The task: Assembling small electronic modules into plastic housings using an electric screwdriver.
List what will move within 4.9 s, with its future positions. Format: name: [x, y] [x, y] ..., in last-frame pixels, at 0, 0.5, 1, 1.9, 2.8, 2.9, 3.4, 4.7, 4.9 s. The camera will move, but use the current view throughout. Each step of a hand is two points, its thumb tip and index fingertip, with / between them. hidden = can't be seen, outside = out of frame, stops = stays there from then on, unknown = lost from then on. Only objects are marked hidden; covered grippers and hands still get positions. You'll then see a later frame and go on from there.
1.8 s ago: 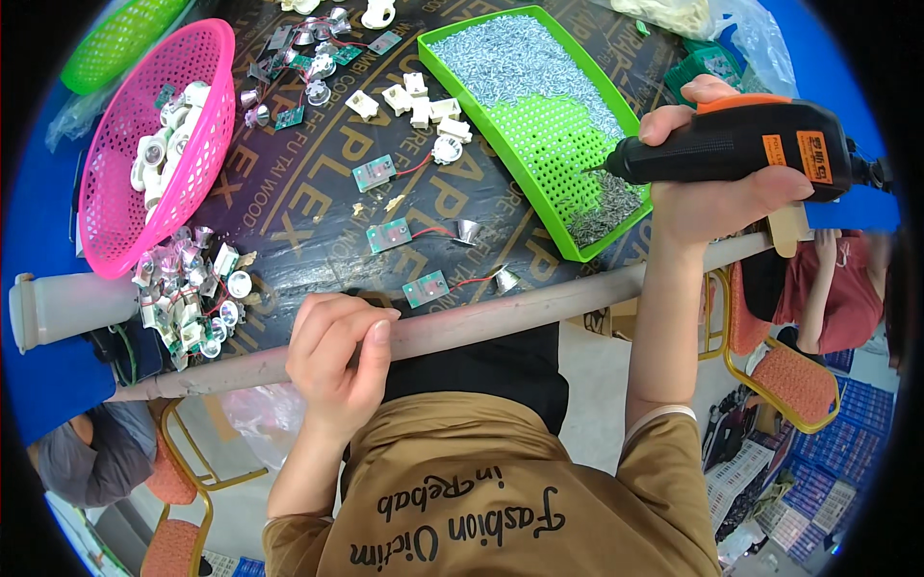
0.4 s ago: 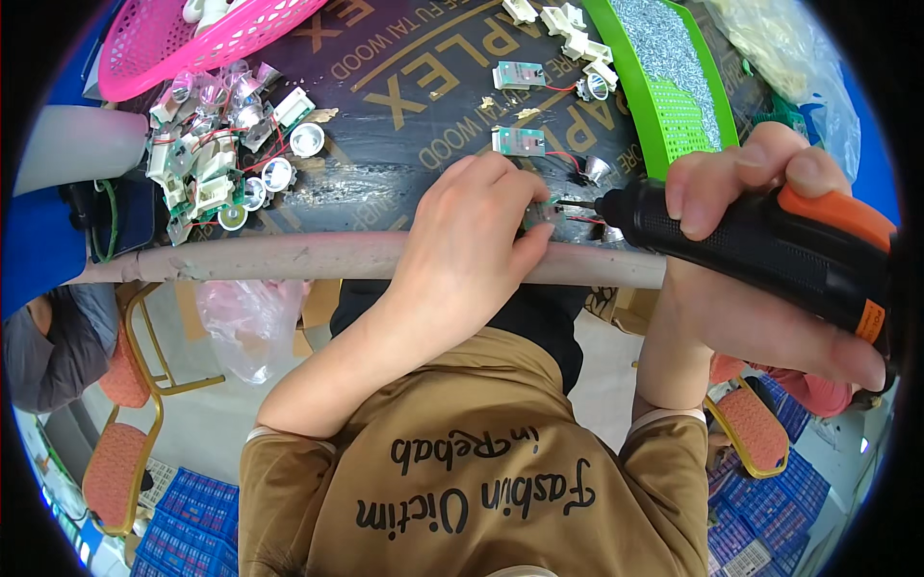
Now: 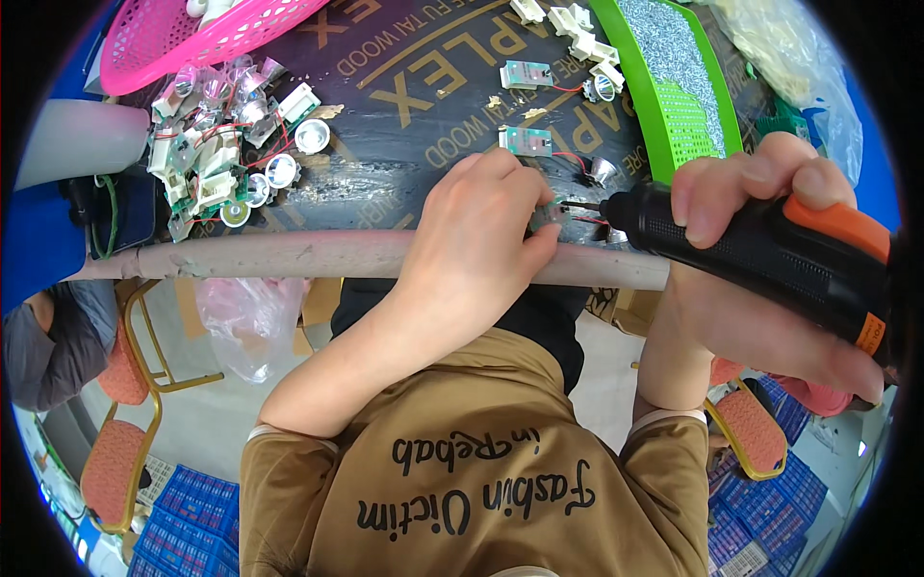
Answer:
black and orange electric screwdriver: [765, 252] [773, 264] [765, 249] [759, 234] [816, 206] [812, 201] [814, 205] [744, 265] [743, 276]
left hand: [543, 232]/[535, 205] [539, 233]/[532, 212] [541, 233]/[530, 209] [545, 227]/[531, 203] [529, 227]/[532, 193] [522, 223]/[529, 190] [534, 227]/[534, 196] [539, 231]/[550, 194] [541, 231]/[541, 205]
right hand: [826, 456]/[816, 185] [829, 470]/[828, 176] [814, 483]/[792, 171] [841, 447]/[844, 224] [865, 300]/[824, 155] [867, 283]/[814, 143] [861, 292]/[823, 161] [822, 508]/[790, 165] [806, 527]/[777, 165]

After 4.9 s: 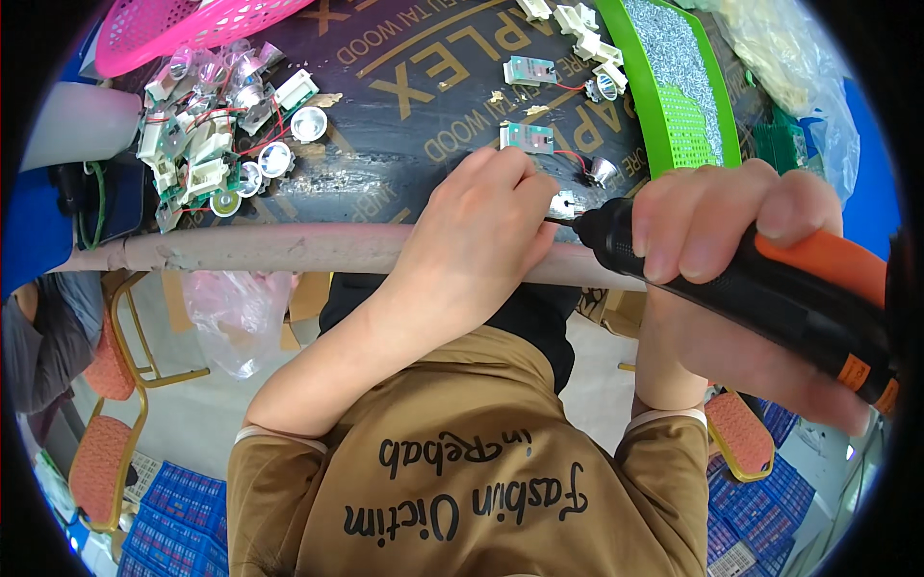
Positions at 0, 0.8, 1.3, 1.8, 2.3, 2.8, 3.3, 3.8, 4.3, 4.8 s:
black and orange electric screwdriver: [751, 281] [782, 313] [818, 316] [813, 284] [812, 231] [810, 208] [821, 223] [777, 245] [772, 232] [771, 234]
green circuit module with wired reflector: [527, 137] [527, 137] [527, 137] [526, 149] [557, 207] [557, 207] [562, 207] [571, 207] stops
left hand: [538, 230]/[539, 204] [538, 239]/[544, 207] [190, 140]/[168, 93] [517, 164]/[517, 138] [547, 224]/[546, 194] [548, 225]/[545, 194] [554, 224]/[551, 197] [564, 222]/[563, 194] stops
right hand: [807, 525]/[790, 174] [827, 499]/[872, 322] [846, 434]/[862, 315] [848, 392]/[853, 266] [848, 325]/[829, 192] [851, 293]/[811, 163] [868, 337]/[853, 194] [847, 429]/[827, 189] [845, 415]/[810, 171] [841, 444]/[797, 171]

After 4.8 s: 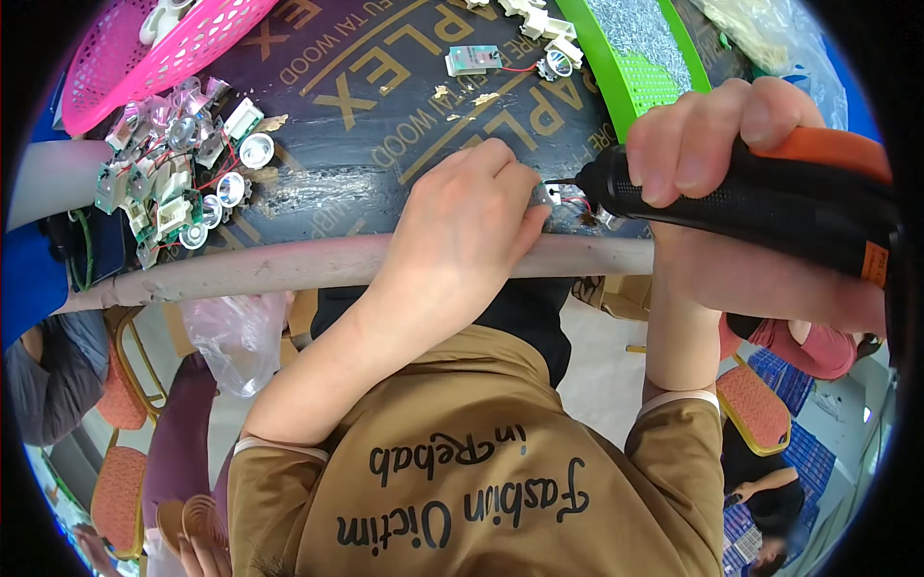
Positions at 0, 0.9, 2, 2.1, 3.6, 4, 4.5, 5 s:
black and orange electric screwdriver: [751, 199] [805, 166] [798, 247] [790, 252] [746, 253] [744, 270] [755, 263] [810, 285]
green circuit module with wired reflector: [544, 193] [529, 196] [545, 197] [543, 197] [547, 196] [549, 199] [543, 197] [143, 143]
left hand: [533, 210]/[529, 184] [524, 216]/[514, 189] [529, 214]/[529, 185] [529, 214]/[529, 185] [531, 223]/[517, 205] [536, 226]/[521, 209] [534, 221]/[514, 207] [153, 166]/[124, 143]
right hand: [852, 434]/[770, 116] [867, 268]/[817, 124] [874, 373]/[864, 183] [870, 389]/[861, 183] [846, 450]/[773, 150] [838, 464]/[780, 189] [837, 451]/[796, 193] [849, 389]/[847, 267]

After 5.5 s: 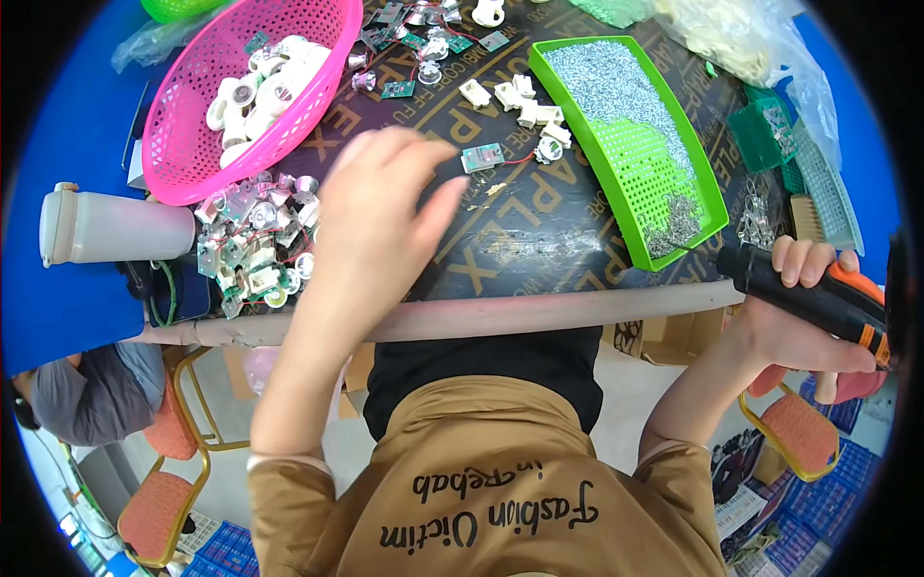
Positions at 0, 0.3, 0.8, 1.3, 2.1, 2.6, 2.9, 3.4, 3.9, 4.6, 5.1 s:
black and orange electric screwdriver: [808, 293] [803, 286] [805, 268] [776, 167] [793, 199] [711, 278] [707, 270] [685, 277] [689, 279] [684, 277] [695, 278]
green circuit module with wired reflector: [482, 157] [481, 155] [536, 255] [545, 269] [556, 276] stops
left hand: [457, 188]/[445, 154] [475, 170]/[473, 144] [525, 268]/[530, 245] [536, 284]/[543, 255] [549, 288]/[550, 266] [554, 287]/[557, 260] [555, 288]/[558, 261] [553, 287]/[555, 260] [553, 288]/[551, 264] stops
right hand: [857, 395]/[840, 260] [857, 388]/[840, 251] [857, 380]/[840, 225] [840, 244]/[775, 122] [878, 271]/[806, 134] [814, 438]/[729, 212] [811, 433]/[713, 198] [817, 432]/[687, 196] [820, 332]/[702, 190] [757, 221]/[688, 196] [794, 429]/[685, 241]

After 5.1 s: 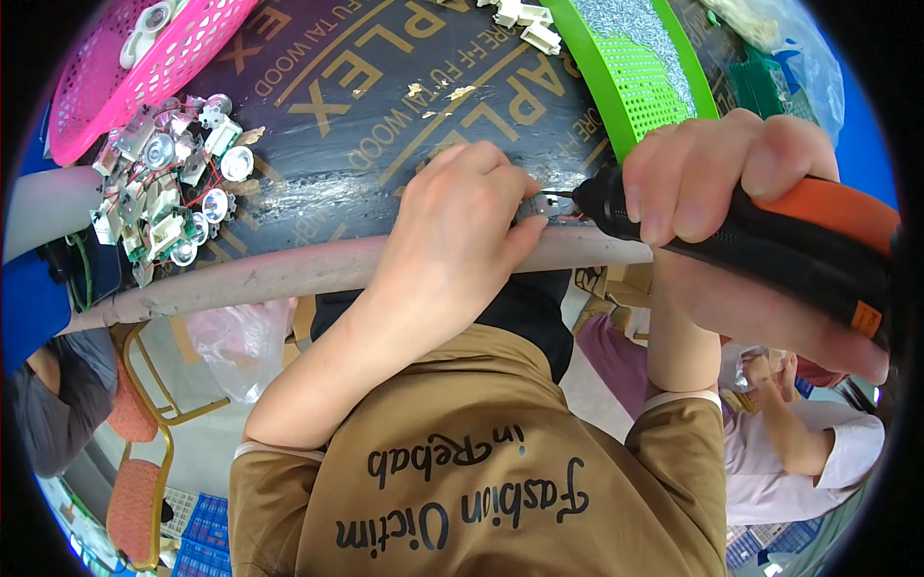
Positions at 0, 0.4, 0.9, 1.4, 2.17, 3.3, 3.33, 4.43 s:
black and orange electric screwdriver: [751, 238] [824, 175] [808, 122] [802, 121] [754, 291] [740, 291] [742, 292] [826, 223]
left hand: [528, 221]/[526, 188] [524, 221]/[518, 197] [522, 222]/[518, 196] [522, 222]/[517, 199] [524, 228]/[536, 194] [533, 235]/[523, 213] [534, 234]/[523, 212] [130, 181]/[106, 152]

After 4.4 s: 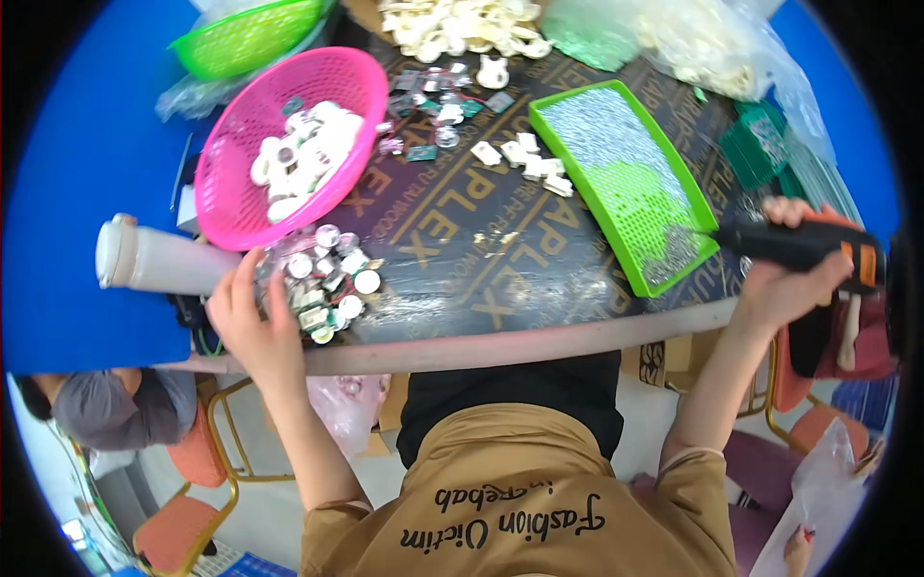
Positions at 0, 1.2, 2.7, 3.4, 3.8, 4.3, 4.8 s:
black and orange electric screwdriver: [797, 248] [738, 191] stops
small white plastic housing: hidden [513, 250] [510, 304] stops
small white plastic housing: hidden hidden [534, 252] [502, 258] stops
small white plastic housing: [557, 185] [557, 185] [557, 185] [556, 187] [546, 193] [517, 226] [503, 231]
left hand: [275, 277]/[257, 251] [502, 243]/[506, 233] [507, 312]/[492, 297] [516, 324]/[507, 298] [502, 273]/[500, 244] [505, 272]/[501, 252] [490, 226]/[487, 215]
right hand: [849, 269]/[815, 198] [578, 291]/[582, 276] [523, 260]/[531, 238] [553, 208]/[559, 198] [564, 201]/[557, 198] [527, 228]/[518, 213] [569, 175]/[548, 166]

